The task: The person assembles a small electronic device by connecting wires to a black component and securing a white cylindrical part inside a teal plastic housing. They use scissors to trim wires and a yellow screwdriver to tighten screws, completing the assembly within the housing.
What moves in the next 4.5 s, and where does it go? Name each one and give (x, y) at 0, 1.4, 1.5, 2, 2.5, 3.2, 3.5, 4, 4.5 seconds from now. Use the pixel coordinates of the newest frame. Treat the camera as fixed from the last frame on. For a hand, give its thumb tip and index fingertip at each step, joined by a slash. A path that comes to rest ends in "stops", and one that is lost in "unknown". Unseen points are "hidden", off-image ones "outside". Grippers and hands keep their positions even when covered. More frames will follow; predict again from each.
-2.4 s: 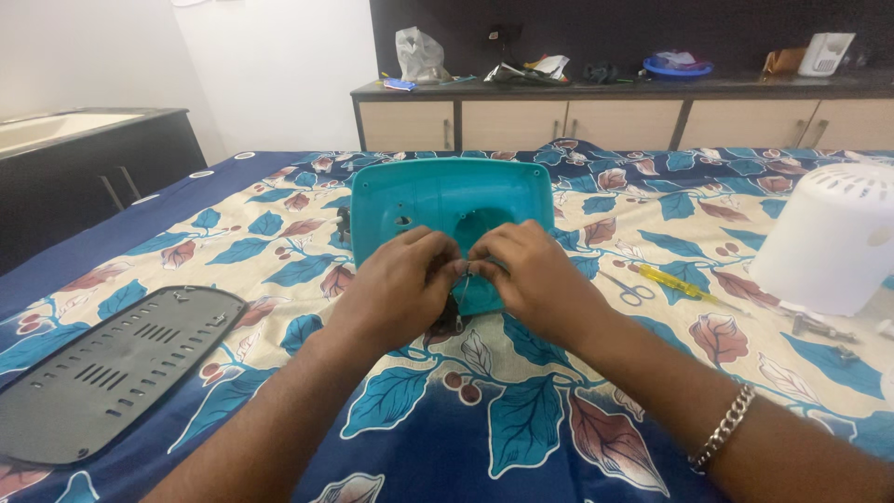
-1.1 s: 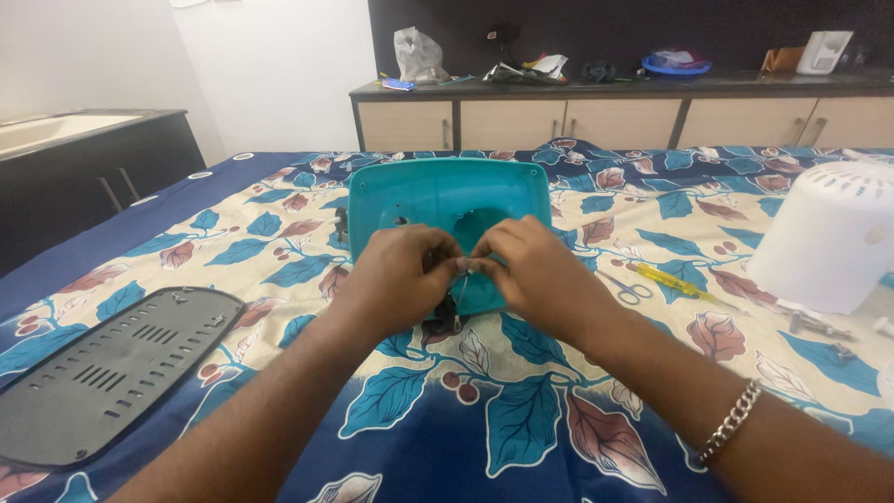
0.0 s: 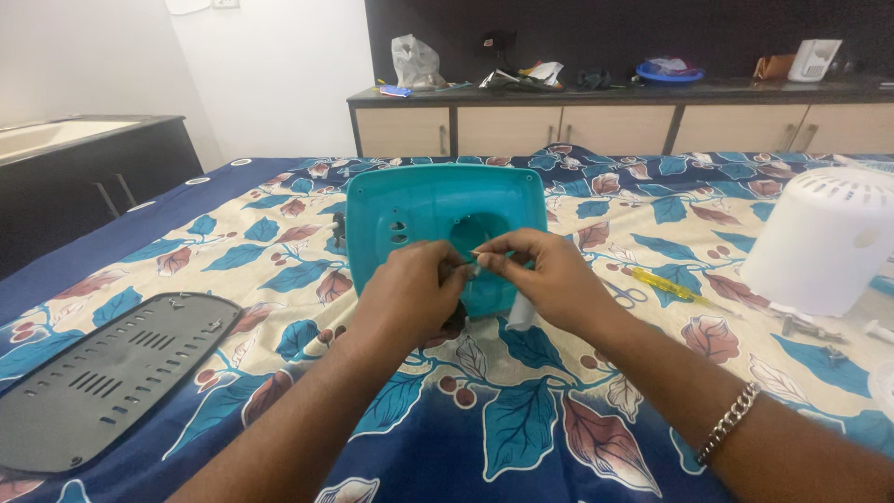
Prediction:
white cylindrical capacitor: (521, 313) (534, 306) (527, 306) (516, 258) (486, 230) (514, 239) (525, 238) (497, 237) (442, 244)
black push-button switch block: (450, 324) (424, 283) (416, 275) (403, 286) (418, 314) stops
thin electrical wires: (472, 265) (462, 264) (462, 264) (451, 256) (449, 246) (456, 255) (463, 250) hidden hidden
left hand: (467, 269)/(458, 265) (430, 307)/(431, 255) (420, 302)/(425, 246) (413, 326)/(409, 240) (448, 266)/(440, 201) (419, 259)/(413, 216) (443, 249)/(427, 224) (509, 271)/(494, 207) (461, 238)/(430, 220)
right hand: (485, 262)/(482, 256) (531, 320)/(525, 290) (527, 314)/(522, 291) (506, 245)/(504, 241) (488, 251)/(492, 216) (511, 258)/(506, 229) (518, 231)/(523, 232) (502, 235)/(496, 235) (503, 249)/(530, 225)

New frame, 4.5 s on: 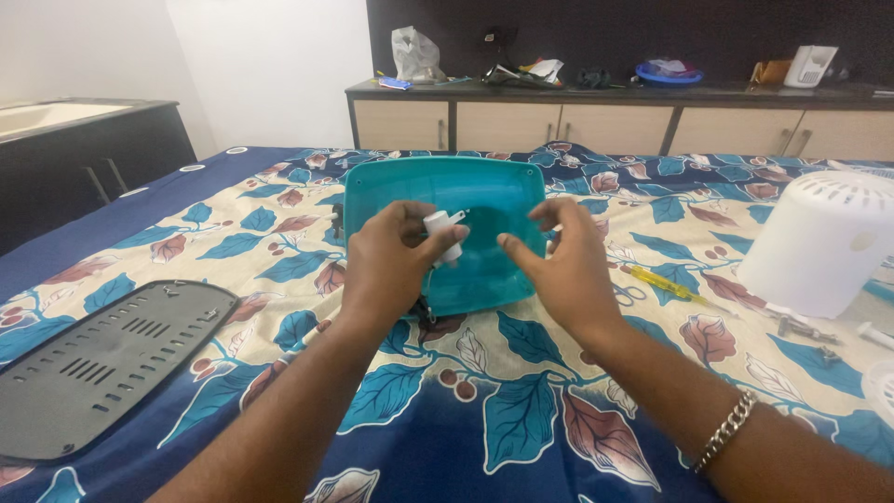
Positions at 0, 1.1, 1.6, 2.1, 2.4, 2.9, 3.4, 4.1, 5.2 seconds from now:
teal plastic housing: (446, 233) (481, 235) (470, 245) stops
white cylindrical capacitor: (443, 236) (470, 221) (465, 230) (485, 250) stops
thin electrical wires: hidden (487, 248) hidden hidden hidden hidden (459, 271) stops
left hand: (462, 231)/(430, 212) (490, 217)/(468, 203) (479, 219)/(443, 196) (493, 258)/(465, 231) (488, 273)/(469, 226) (477, 265)/(467, 239) (407, 249)/(394, 242) (211, 312)/(224, 291) (211, 309)/(211, 281)
right hand: (502, 243)/(530, 220) (562, 230)/(576, 245) (530, 241)/(581, 196) (503, 273)/(504, 228) (505, 280)/(507, 250) (498, 276)/(508, 246) (491, 272)/(502, 245) stops

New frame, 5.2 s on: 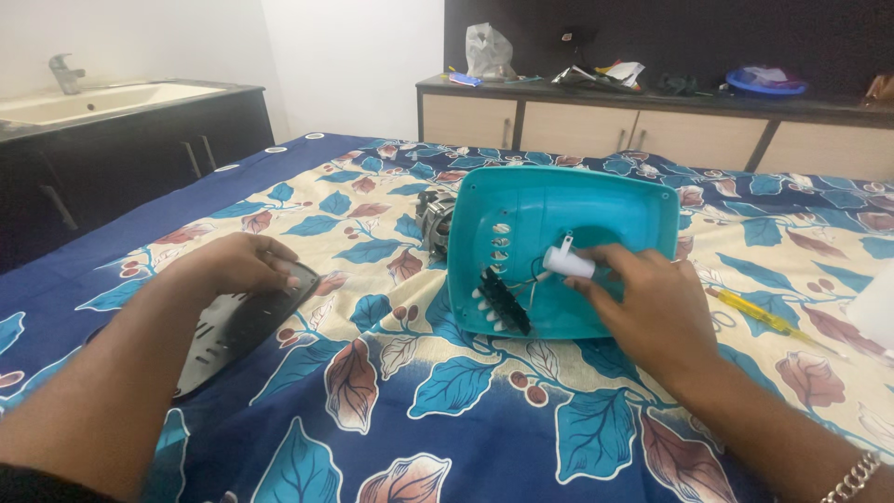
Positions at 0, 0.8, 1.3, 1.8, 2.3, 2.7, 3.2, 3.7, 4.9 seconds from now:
white cylindrical capacitor: (568, 263) (594, 254) (577, 246) (585, 247) (576, 243) (567, 241) (568, 242) (572, 257) (568, 254)
left hand: (293, 286)/(294, 260) (593, 251)/(588, 237) (567, 241)/(560, 233) (568, 253)/(570, 240) (561, 250)/(563, 237) (561, 254)/(564, 243) (558, 259)/(562, 244) (566, 271)/(570, 243) (564, 242)/(554, 226)
right hand: (572, 287)/(588, 261) (591, 269)/(602, 243) (586, 262)/(604, 243) (592, 263)/(604, 249) (587, 254)/(590, 234) (578, 254)/(566, 248) (579, 256)/(565, 259) (580, 267)/(569, 273) (586, 238)/(581, 222)

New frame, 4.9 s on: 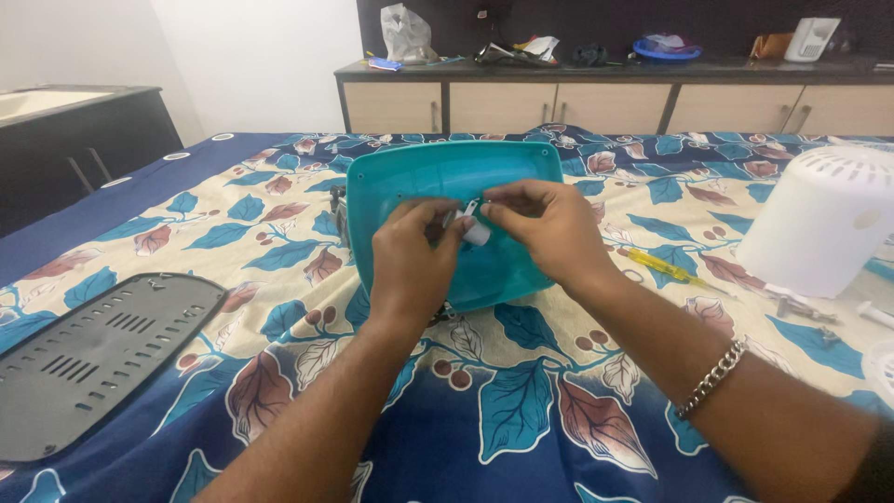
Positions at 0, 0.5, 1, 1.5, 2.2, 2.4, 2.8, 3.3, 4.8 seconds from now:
left hand: (466, 219)/(456, 204) (455, 213)/(445, 205) (455, 213)/(446, 206) (457, 215)/(446, 209) (464, 244)/(465, 206) (464, 240)/(463, 214) (468, 239)/(464, 211) (468, 240)/(464, 213) (469, 248)/(463, 204)
right hand: (489, 213)/(485, 197) (475, 212)/(472, 201) (477, 215)/(475, 211) (481, 210)/(475, 211) (483, 208)/(478, 214) (485, 212)/(480, 216) (484, 212)/(480, 210) (482, 211)/(480, 213) (476, 209)/(471, 206)

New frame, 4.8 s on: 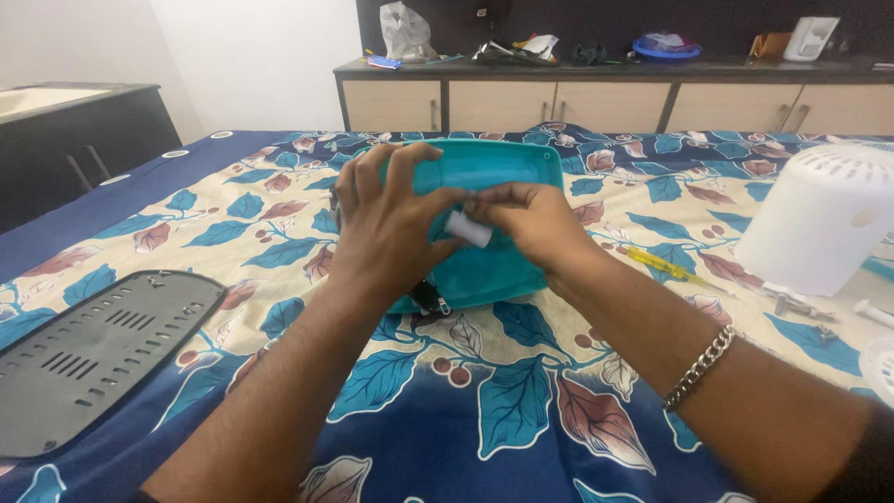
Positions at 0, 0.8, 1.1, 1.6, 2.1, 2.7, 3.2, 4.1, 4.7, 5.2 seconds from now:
yellow screwdriver: (666, 267) (666, 267) (663, 268) (659, 268) (568, 162) (523, 222) (523, 221) (503, 207) (496, 200) hidden
right hand: (475, 209)/(470, 206) (469, 208)/(483, 210) (551, 158)/(562, 167) (654, 271)/(652, 248) (571, 170)/(566, 147) (500, 224)/(525, 215) (499, 219)/(524, 217) (487, 225)/(493, 201) (497, 220)/(503, 187) (490, 224)/(485, 197)

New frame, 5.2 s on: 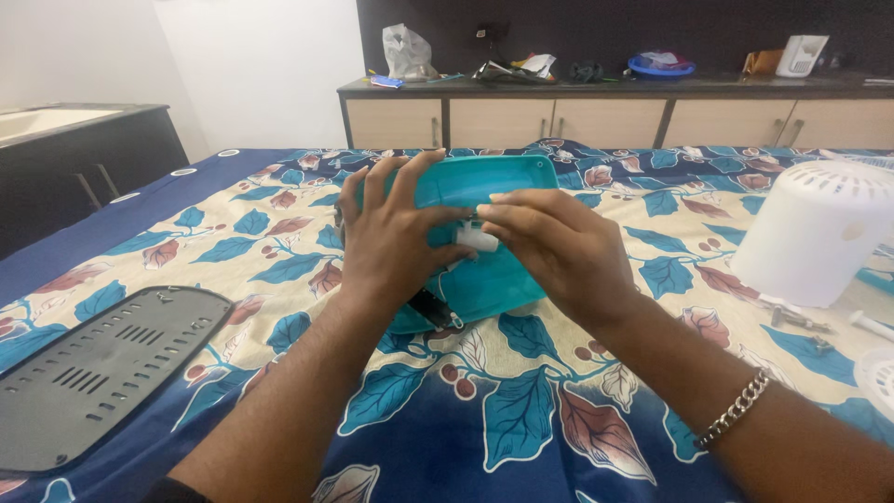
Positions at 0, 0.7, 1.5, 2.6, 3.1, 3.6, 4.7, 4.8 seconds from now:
yellow screwdriver: hidden hidden (488, 229) (513, 235) (515, 228) (511, 228) (503, 223) (503, 221)
right hand: (492, 239)/(487, 213) (489, 252)/(473, 225) (492, 267)/(493, 248) (506, 258)/(522, 220) (494, 231)/(508, 203) (496, 230)/(515, 214) (497, 242)/(504, 206) (503, 235)/(505, 188)

